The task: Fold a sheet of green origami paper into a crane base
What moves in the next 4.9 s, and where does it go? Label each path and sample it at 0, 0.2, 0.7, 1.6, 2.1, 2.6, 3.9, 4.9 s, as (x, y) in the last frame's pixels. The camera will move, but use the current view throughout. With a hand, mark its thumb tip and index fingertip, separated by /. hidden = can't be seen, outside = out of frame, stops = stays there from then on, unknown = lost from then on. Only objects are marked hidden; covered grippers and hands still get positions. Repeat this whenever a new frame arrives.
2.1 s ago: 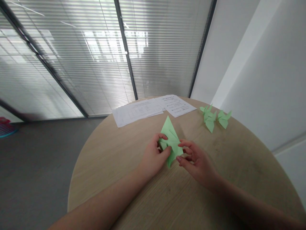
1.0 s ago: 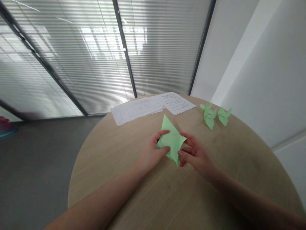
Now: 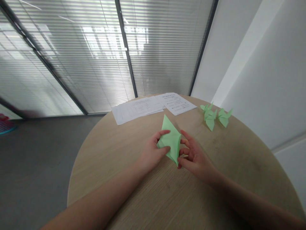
green origami paper: (171, 140) (171, 140) (171, 140) (176, 140) (177, 142) (178, 142) (176, 139) (176, 143)
left hand: (170, 149)/(169, 133) (170, 149)/(169, 133) (170, 149)/(170, 133) (178, 157)/(175, 134) (179, 161)/(176, 135) (178, 161)/(175, 139) (175, 161)/(173, 135) (173, 147)/(177, 140)
right hand: (177, 160)/(180, 131) (178, 161)/(179, 131) (178, 154)/(180, 132) (181, 153)/(182, 137) (183, 150)/(187, 147) (187, 147)/(191, 148) (185, 146)/(188, 148) (183, 151)/(181, 140)

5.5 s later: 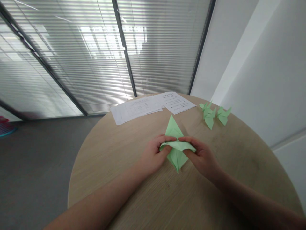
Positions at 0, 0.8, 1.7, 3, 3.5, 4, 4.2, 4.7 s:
green origami paper: (176, 144) (172, 146) (177, 145) (178, 146) (175, 156) (175, 158) (174, 158) (175, 155)
left hand: (171, 146)/(176, 141) (162, 137)/(172, 136) (172, 143)/(171, 130) (173, 147)/(169, 127) (169, 147)/(172, 143) (168, 141)/(169, 139) (167, 140)/(169, 139) (164, 140)/(167, 140)
right hand: (182, 149)/(178, 141) (178, 148)/(171, 145) (181, 145)/(180, 133) (175, 148)/(176, 154) (171, 158)/(175, 165) (170, 161)/(175, 165) (171, 160)/(174, 164) (172, 159)/(174, 163)

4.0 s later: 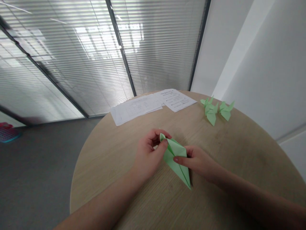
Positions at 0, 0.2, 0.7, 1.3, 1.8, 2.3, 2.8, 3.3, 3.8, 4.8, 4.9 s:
green origami paper: (176, 158) (176, 157) (177, 155) (178, 156) (178, 157) (178, 158) (177, 158) (175, 160) (180, 155) (180, 162) (179, 164)
left hand: (168, 140)/(170, 138) (168, 140)/(170, 139) (164, 139)/(167, 140) (157, 137)/(158, 129) (164, 144)/(172, 143) (159, 132)/(163, 130) (174, 140)/(173, 135) (168, 133)/(171, 140) (173, 139)/(170, 128) (174, 143)/(178, 135) (174, 142)/(178, 137)
right hand: (172, 161)/(177, 165) (173, 160)/(177, 164) (174, 159)/(177, 163) (176, 158)/(177, 162) (175, 159)/(179, 164) (174, 159)/(177, 163) (173, 161)/(177, 164) (174, 164)/(173, 159) (177, 152)/(179, 135) (176, 154)/(173, 136) (176, 156)/(172, 136)

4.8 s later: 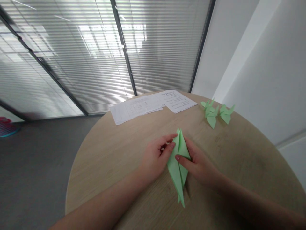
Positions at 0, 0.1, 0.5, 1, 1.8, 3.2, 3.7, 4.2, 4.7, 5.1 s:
green origami paper: (179, 164) (178, 166) (176, 167) (177, 170) (191, 189) (191, 183) (193, 181) (184, 168) (182, 169) (181, 169)
left hand: (173, 145)/(177, 136) (173, 144)/(178, 138) (173, 143)/(176, 138) (173, 145)/(178, 144) (165, 156)/(170, 160) (170, 173)/(179, 169) (175, 165)/(177, 168) (176, 149)/(174, 147) (176, 149)/(177, 151) (181, 147)/(179, 150)
right hand: (175, 156)/(173, 137) (175, 158)/(172, 138) (180, 148)/(174, 136) (179, 146)/(178, 140) (186, 155)/(187, 162) (186, 170)/(176, 161) (186, 165)/(177, 156) (184, 151)/(182, 147) (182, 150)/(179, 151) (181, 149)/(181, 152)

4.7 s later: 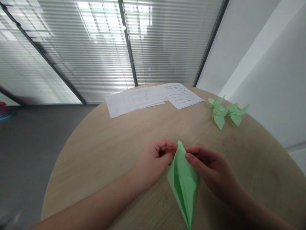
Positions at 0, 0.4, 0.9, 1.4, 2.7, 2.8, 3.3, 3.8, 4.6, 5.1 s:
green origami paper: (183, 179) (183, 180) (183, 182) (186, 173) (178, 164) (176, 166) (180, 175) (179, 176) (185, 181) (196, 185)
left hand: (178, 154)/(179, 156) (185, 153)/(182, 155) (180, 146)/(181, 145) (183, 148)/(185, 154) (172, 141)/(179, 145) (172, 139)/(177, 147) (175, 143)/(181, 136) (175, 141)/(183, 140) (179, 147)/(178, 145) (166, 162)/(165, 168)
right hand: (185, 155)/(181, 156) (184, 155)/(183, 157) (184, 150)/(187, 150) (194, 138)/(188, 137) (182, 149)/(173, 149) (179, 153)/(171, 153) (186, 152)/(180, 138) (184, 154)/(177, 138) (185, 156)/(174, 143) (195, 159)/(188, 158)

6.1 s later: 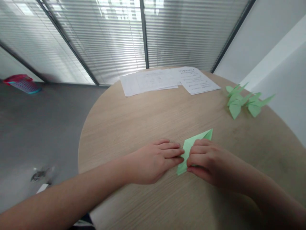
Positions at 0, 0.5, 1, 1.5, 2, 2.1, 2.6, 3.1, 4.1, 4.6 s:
green origami paper: (194, 150) (193, 149) (192, 150) (192, 150) (192, 149) (192, 149) (191, 149) (191, 160) (182, 169) (180, 171)
left hand: (172, 169)/(187, 165) (168, 172)/(186, 178) (173, 174)/(183, 178) (174, 173)/(185, 179) (173, 170)/(185, 180) (173, 170)/(185, 180) (173, 171)/(185, 178) (178, 168)/(181, 157) (172, 146)/(166, 148) (167, 170)/(173, 161)
right hand: (189, 165)/(192, 172) (188, 165)/(193, 169) (188, 167)/(191, 169) (188, 164)/(191, 170) (186, 163)/(191, 168) (186, 163)/(191, 168) (188, 160)/(189, 161) (192, 156)/(184, 147) (187, 160)/(188, 157) (187, 158)/(191, 159)

